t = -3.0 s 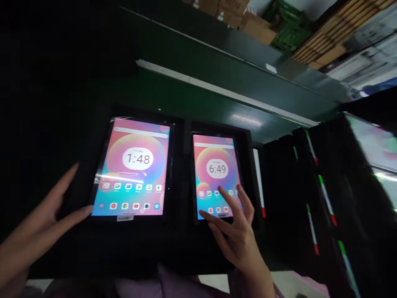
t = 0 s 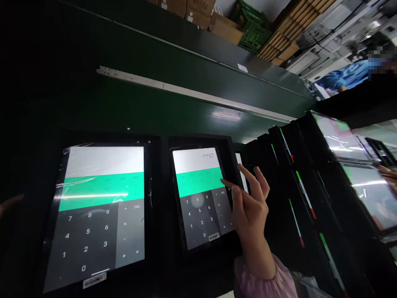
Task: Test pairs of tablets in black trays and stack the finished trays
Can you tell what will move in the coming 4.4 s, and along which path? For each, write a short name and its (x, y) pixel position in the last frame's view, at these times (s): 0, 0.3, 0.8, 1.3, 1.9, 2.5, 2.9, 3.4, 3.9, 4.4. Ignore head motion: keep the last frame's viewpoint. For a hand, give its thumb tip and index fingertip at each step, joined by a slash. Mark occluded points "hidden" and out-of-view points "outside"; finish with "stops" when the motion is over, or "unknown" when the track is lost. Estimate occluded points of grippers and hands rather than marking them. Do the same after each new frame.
right hand: (234, 189)/(219, 182) (226, 188)/(214, 180) (226, 187)/(214, 180) (212, 191)/(197, 182) (147, 197)/(136, 191) (123, 223)/(108, 219) (133, 212)/(117, 209) (141, 200)/(129, 194) (172, 183)/(161, 180) (201, 198)/(190, 193)

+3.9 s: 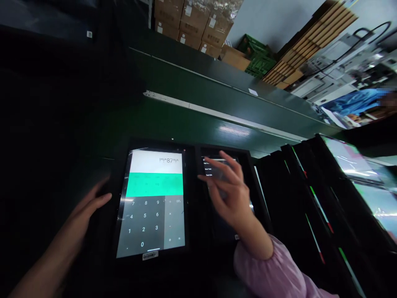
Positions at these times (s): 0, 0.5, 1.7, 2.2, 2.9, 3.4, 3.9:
left hand: (106, 188)/(109, 177) (114, 182)/(111, 172) (119, 175)/(113, 169) (128, 180)/(104, 153) (127, 162)/(110, 143) (126, 164)/(108, 145) (124, 165)/(110, 145)
right hand: (208, 181)/(197, 179) (235, 195)/(222, 192) (242, 195)/(228, 202) (227, 195)/(224, 182) (257, 190)/(233, 185) (244, 197)/(223, 196) (241, 195)/(221, 196)

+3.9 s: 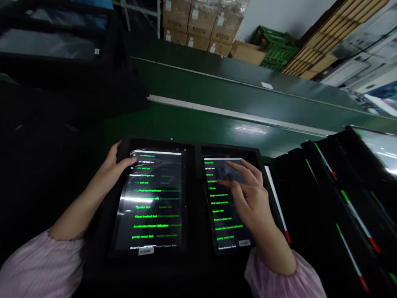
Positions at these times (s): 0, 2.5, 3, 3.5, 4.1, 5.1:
black foam tray with two tablets: hidden hidden (26, 221) (187, 201) (191, 192) (191, 192)

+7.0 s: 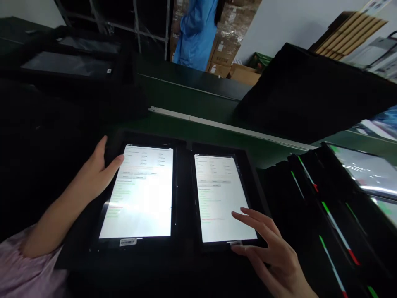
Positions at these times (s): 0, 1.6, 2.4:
left hand: (123, 154)/(102, 137) (113, 231)/(87, 184) unknown
right hand: (249, 246)/(230, 246) (226, 257)/(211, 240) (229, 253)/(215, 240)

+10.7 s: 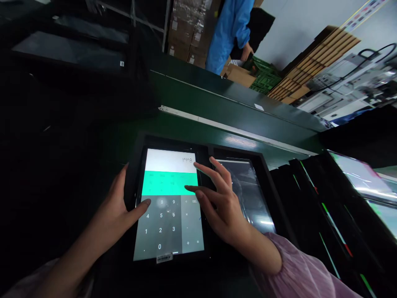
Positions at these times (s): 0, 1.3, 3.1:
left hand: (150, 191)/(126, 163) (142, 181)/(129, 166) (147, 165)/(137, 143)
right hand: (199, 192)/(186, 190) (244, 181)/(232, 184) (260, 192)/(245, 198)

